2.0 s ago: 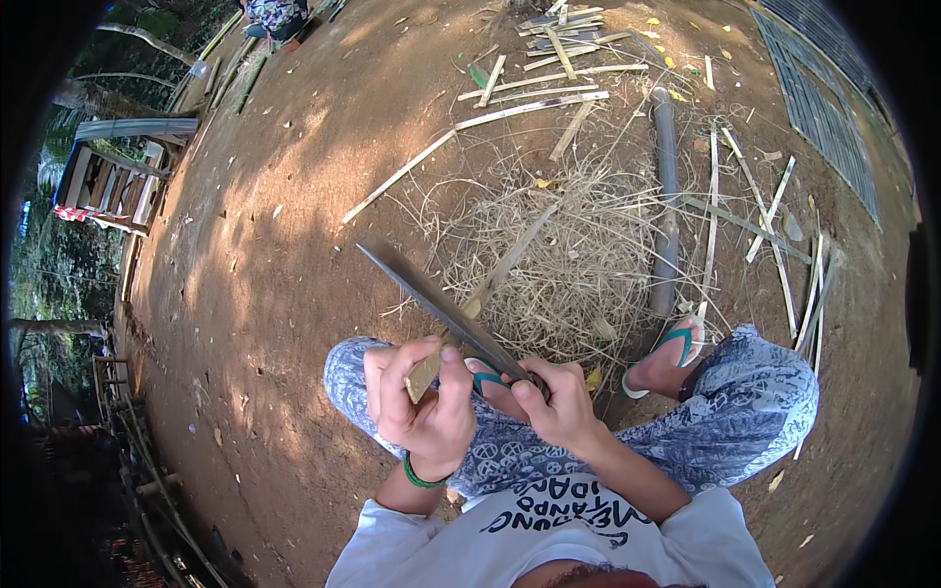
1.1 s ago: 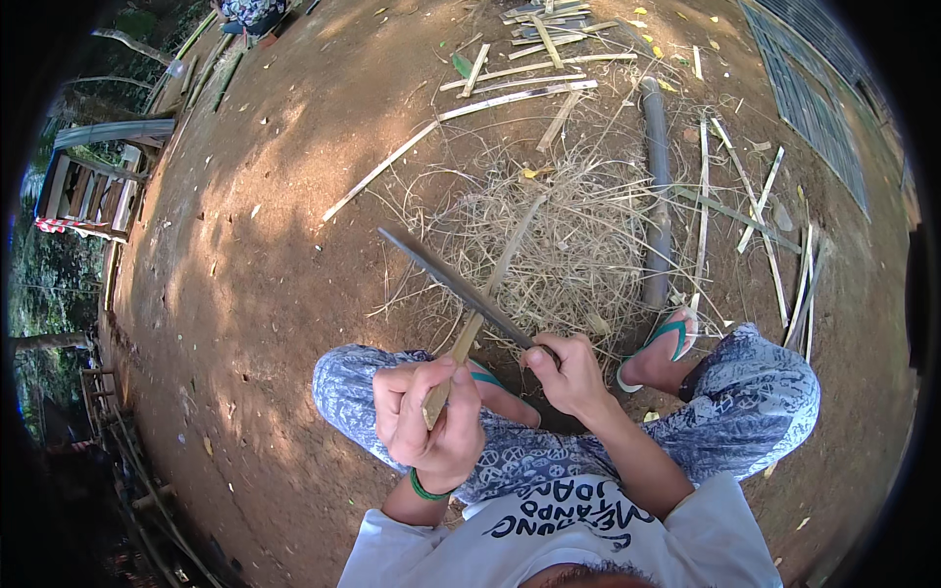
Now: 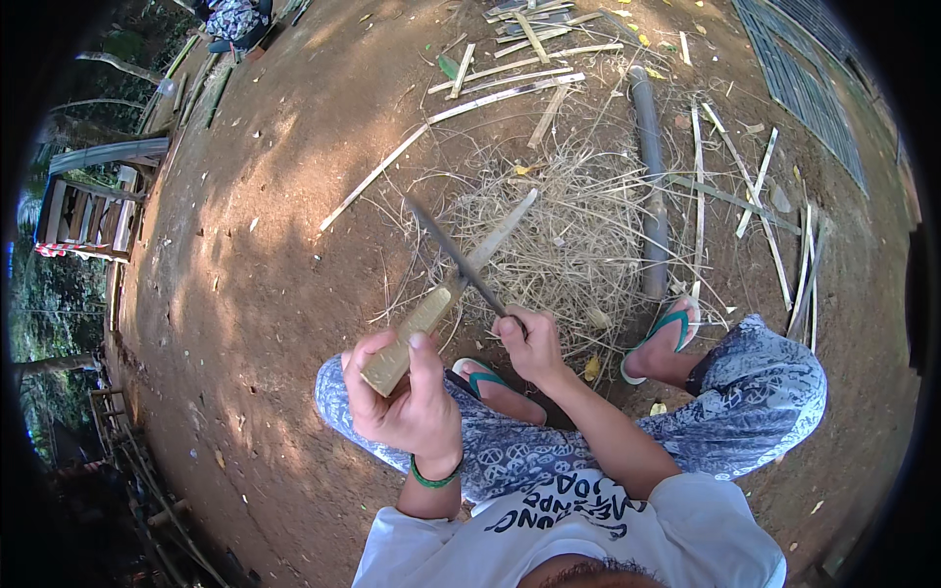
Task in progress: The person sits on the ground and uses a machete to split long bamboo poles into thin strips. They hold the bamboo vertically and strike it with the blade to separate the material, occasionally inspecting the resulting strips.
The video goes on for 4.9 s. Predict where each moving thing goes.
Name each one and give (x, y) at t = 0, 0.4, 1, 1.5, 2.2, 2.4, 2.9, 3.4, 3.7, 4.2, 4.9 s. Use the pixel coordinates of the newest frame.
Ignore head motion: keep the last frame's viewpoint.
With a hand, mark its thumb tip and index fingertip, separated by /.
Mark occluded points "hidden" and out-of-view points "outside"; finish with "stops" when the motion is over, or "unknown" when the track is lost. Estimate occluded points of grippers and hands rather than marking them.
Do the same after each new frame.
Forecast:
machete: (468, 270) (492, 250) (497, 234) (507, 229) (489, 236) (461, 259) (502, 231) (483, 246) (510, 234) (518, 201) outside
long bamboo strip: (453, 285) (451, 271) (445, 276) (433, 279) (447, 287) (448, 287) (456, 286) (453, 294) (449, 292) (424, 296) (494, 201)
left hand: (405, 338)/(388, 333) (390, 320)/(376, 313) (384, 317)/(366, 311) (386, 306)/(356, 332) (418, 310)/(390, 319) (419, 313)/(390, 324) (427, 320)/(396, 329) (423, 322)/(395, 334) (410, 326)/(387, 339) (346, 349)/(342, 370) (393, 363)/(457, 303)
right hand: (500, 315)/(504, 331) (508, 293)/(512, 315) (525, 279)/(531, 302) (531, 283)/(527, 317) (518, 292)/(530, 318) (514, 305)/(524, 321) (527, 279)/(535, 299) (530, 273)/(540, 290) (542, 261)/(556, 289) (509, 227)/(501, 250) (550, 14)/(570, 28)

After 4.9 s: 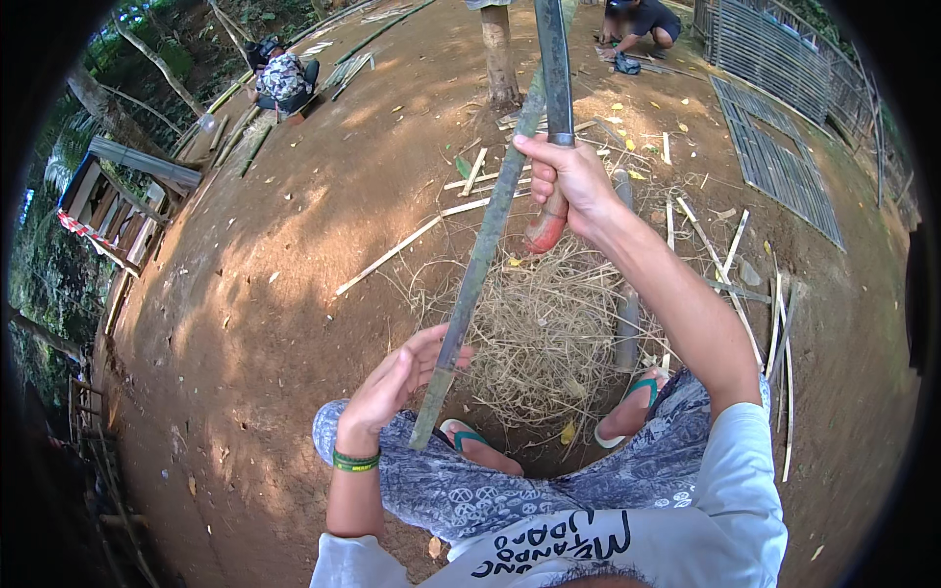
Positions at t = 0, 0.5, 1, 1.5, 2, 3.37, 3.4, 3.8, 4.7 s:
machete: (557, 88) (613, 89) (514, 249) (513, 279) (517, 245) (701, 207) (698, 205) (589, 160) (511, 285)
long bamboo strip: (481, 257) (545, 255) (526, 224) (534, 219) (534, 237) (487, 303) (483, 303) (494, 230) (533, 206)
left hand: (403, 350)/(451, 331) (493, 313)/(548, 308) (516, 276)/(535, 254) (522, 286)/(540, 266) (516, 321)/(538, 298) (439, 444)/(464, 423) (441, 436)/(467, 414) (480, 300)/(508, 276) (522, 246)/(535, 220)
right hand: (521, 139)/(534, 147) (583, 147)/(596, 165) (575, 263)/(591, 261) (589, 267)/(591, 253) (607, 227)/(605, 228) (703, 226)/(711, 231) (698, 224)/(706, 230) (620, 216)/(636, 226) (588, 269)/(598, 262)

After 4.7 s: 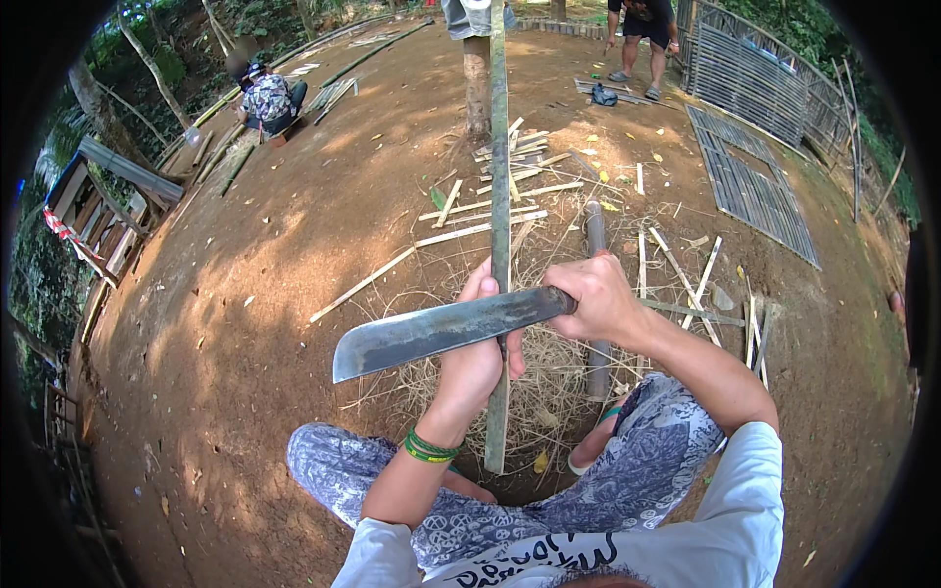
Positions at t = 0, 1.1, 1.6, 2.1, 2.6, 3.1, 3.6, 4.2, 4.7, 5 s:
machete: (478, 319) (546, 202) (546, 193) (557, 195) (665, 194) (532, 221) (467, 361) (478, 330) (533, 206) (484, 276)
long bamboo strip: (500, 243) (514, 273) (507, 294) (508, 315) (484, 336) (470, 305) (484, 278) (493, 271) (506, 298) (493, 298)
left hand: (488, 281)/(501, 256) (481, 376)/(503, 352) (468, 406)/(493, 385) (461, 435)/(485, 418) (429, 483)/(453, 465) (453, 351)/(479, 324) (471, 312)/(495, 289) (477, 331)/(504, 305) (476, 369)/(512, 347) (469, 349)/(503, 328)
right hand: (554, 303)/(563, 296) (593, 239)/(599, 241) (593, 238)/(599, 240) (600, 240)/(603, 248) (664, 221)/(668, 233) (576, 264)/(591, 268) (539, 338)/(547, 329) (549, 309)/(555, 300) (586, 248)/(593, 254) (551, 288)/(555, 287)

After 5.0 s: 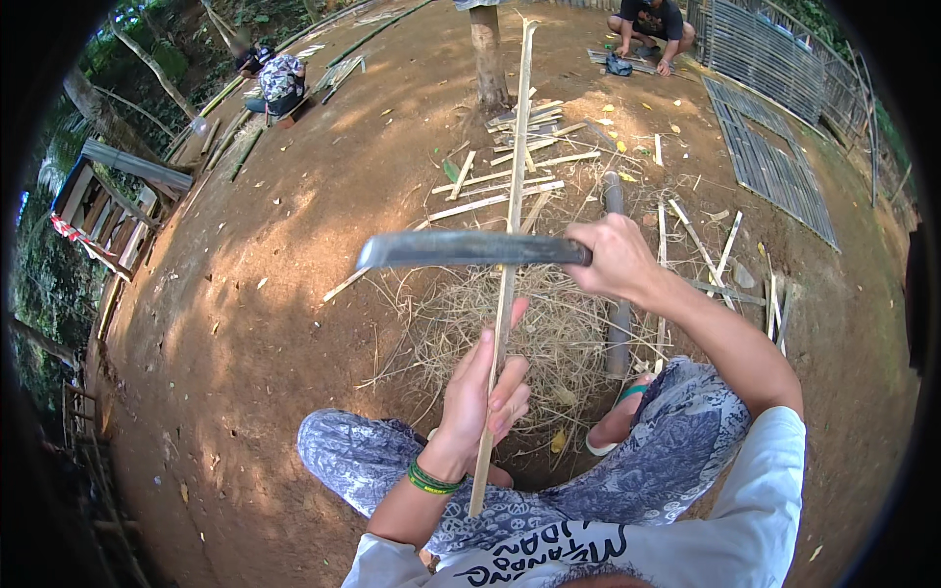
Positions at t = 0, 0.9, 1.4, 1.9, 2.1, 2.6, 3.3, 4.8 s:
machete: (500, 248) (531, 194) (539, 237) (602, 148) (571, 236) (524, 300) (518, 287) (556, 185)
long bamboo strip: (509, 272) (510, 274) (512, 285) (522, 307) (525, 308) (495, 311) (489, 281) (499, 306)
left hand: (484, 328)/(520, 304) (472, 382)/(509, 361) (460, 410)/(499, 394) (450, 448)/(494, 438) (454, 449)/(495, 440) (439, 410)/(490, 397) (451, 415)/(494, 396) (451, 442)/(497, 456)
right hand: (571, 260)/(575, 260) (593, 228)/(596, 227) (605, 231)/(613, 236) (640, 204)/(646, 211) (633, 221)/(636, 223) (584, 285)/(590, 279) (588, 260)/(594, 257) (607, 238)/(616, 237)

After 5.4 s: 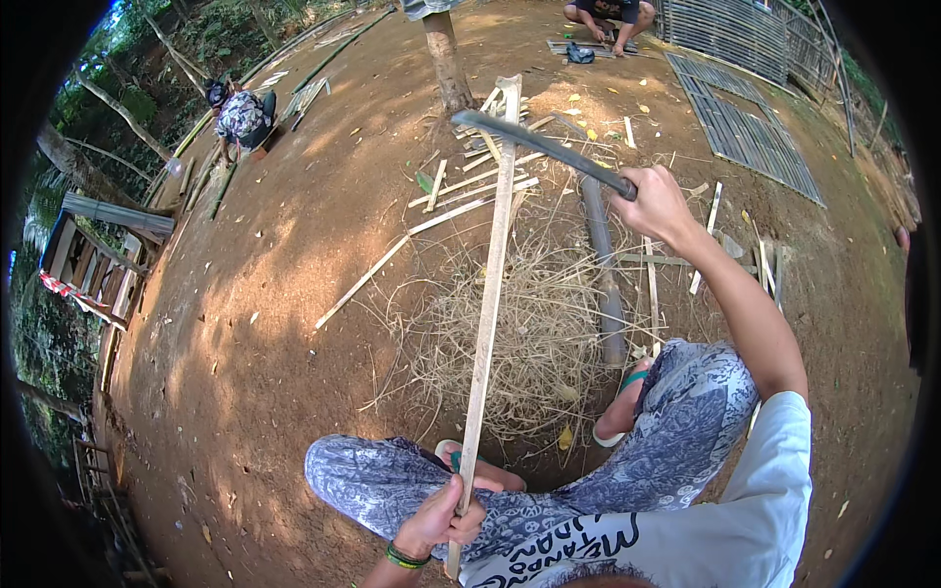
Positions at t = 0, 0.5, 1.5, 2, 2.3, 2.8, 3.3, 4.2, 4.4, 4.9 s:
machete: (562, 154) (551, 239) (555, 291) (601, 173) (515, 315) (544, 187) (648, 107) (609, 120) (620, 129) (471, 213)
long bamboo strip: (488, 316) (505, 318) (505, 343) (478, 335) (489, 328) (488, 324) (453, 329) (552, 280) (528, 300) (483, 255)
left hand: (449, 475)/(499, 487) (475, 466)/(500, 474) (486, 477)/(486, 498) (455, 467)/(461, 491) (469, 455)/(475, 484) (463, 467)/(465, 493) (445, 478)/(448, 504) (459, 418)/(498, 421) (465, 400)/(494, 383) (491, 325)/(492, 289)
right hand: (617, 203)/(623, 203) (616, 244)/(619, 242) (608, 238)/(607, 231) (628, 220)/(635, 225) (577, 286)/(575, 277) (604, 224)/(604, 224) (660, 147)/(668, 155) (577, 186)/(595, 196) (583, 183)/(580, 187) (519, 302)/(520, 302)

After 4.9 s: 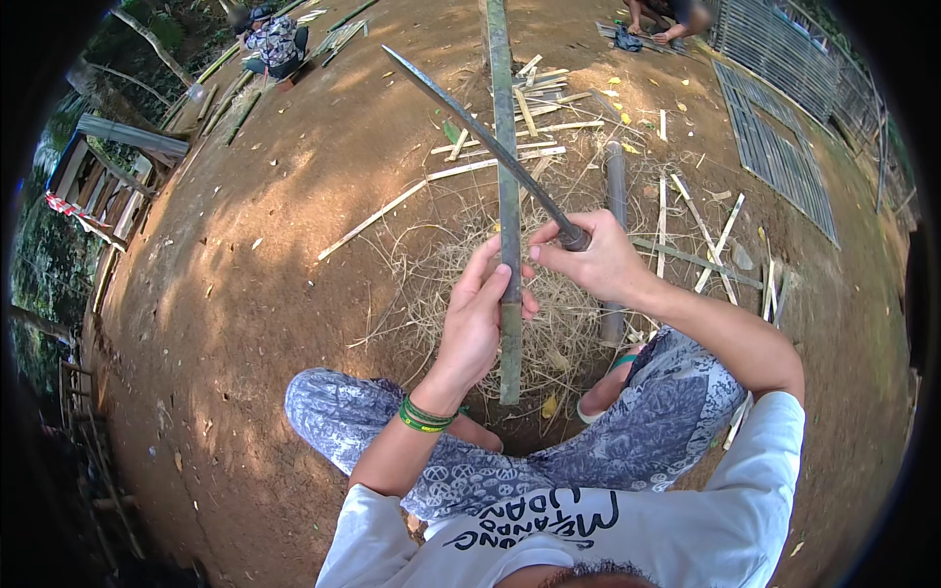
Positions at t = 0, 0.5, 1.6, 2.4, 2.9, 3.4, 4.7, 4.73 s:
machete: (503, 156) (508, 156) (503, 194) (479, 225) (470, 247) (465, 281) (475, 248) (481, 230)
long bamboo strip: (507, 198) (519, 207) (443, 186) (490, 189) (489, 190) (517, 201) (519, 191) (525, 190)
left hand: (504, 268)/(510, 234) (513, 266)/(522, 237) (449, 236)/(464, 208) (475, 221)/(517, 203) (477, 209)/(513, 193) (501, 215)/(535, 200) (507, 239)/(530, 218) (511, 242)/(533, 222)
right hand: (535, 250)/(535, 252) (533, 245)/(537, 249) (555, 246)/(575, 251) (551, 259)/(571, 260) (548, 271)/(566, 267) (549, 276)/(557, 268) (563, 242)/(571, 238) (566, 234)/(573, 231)

